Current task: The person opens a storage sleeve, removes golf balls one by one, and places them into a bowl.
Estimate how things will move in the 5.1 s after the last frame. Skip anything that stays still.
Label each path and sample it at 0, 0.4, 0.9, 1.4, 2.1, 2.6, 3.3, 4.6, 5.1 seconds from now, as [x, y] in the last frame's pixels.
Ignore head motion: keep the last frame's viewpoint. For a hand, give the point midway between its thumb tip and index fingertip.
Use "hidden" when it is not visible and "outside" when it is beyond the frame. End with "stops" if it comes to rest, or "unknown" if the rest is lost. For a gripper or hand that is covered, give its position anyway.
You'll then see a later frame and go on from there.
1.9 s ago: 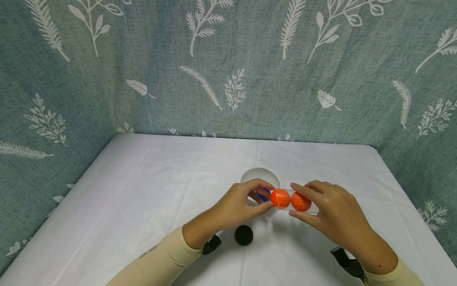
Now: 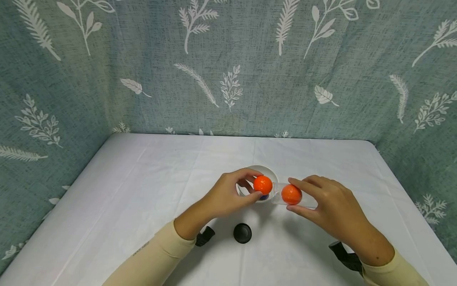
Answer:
clear plastic storage sleeve: [296, 195] [295, 195] [294, 196] [293, 197] [292, 198] [292, 199] [290, 199] stops
orange golf ball: [291, 195] [291, 195] [290, 196] [290, 197] [290, 198] [289, 199] [287, 199] [283, 203] [282, 203]
left hand: [256, 186] [251, 181] [248, 186] [249, 191] [249, 192] [256, 192] [262, 198] [263, 204] [263, 205]
right hand: [281, 194] [282, 195] [281, 196] [280, 197] [280, 199] [279, 199] [277, 199] [274, 204] [275, 204]

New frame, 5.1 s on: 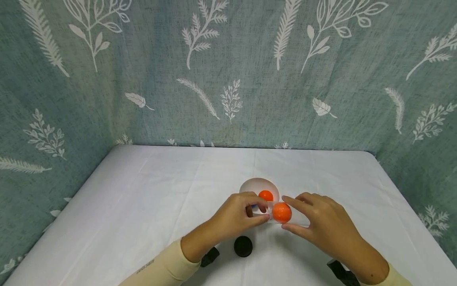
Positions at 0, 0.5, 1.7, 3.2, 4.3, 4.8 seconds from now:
clear plastic storage sleeve: [291, 213] [291, 211] [293, 209] [295, 206] stops
orange golf ball: [282, 213] [280, 211] [276, 207] [268, 203] [261, 203] [259, 202]
left hand: [264, 216] [264, 213] [266, 207] [261, 204] [255, 204] [254, 204]
right hand: [275, 214] [276, 211] [280, 208] [281, 206] stops

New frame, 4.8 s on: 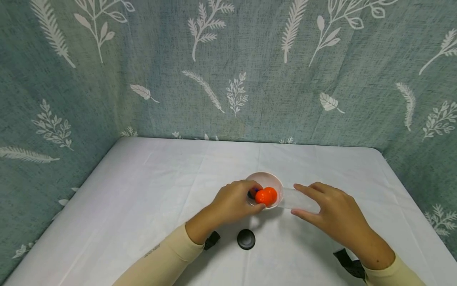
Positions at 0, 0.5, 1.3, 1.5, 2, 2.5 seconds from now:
left hand: [258, 199] [256, 197] [257, 199] [258, 199] [257, 194] [248, 193]
right hand: [287, 199] [287, 199] [286, 200] [286, 201] [285, 199] [284, 189]

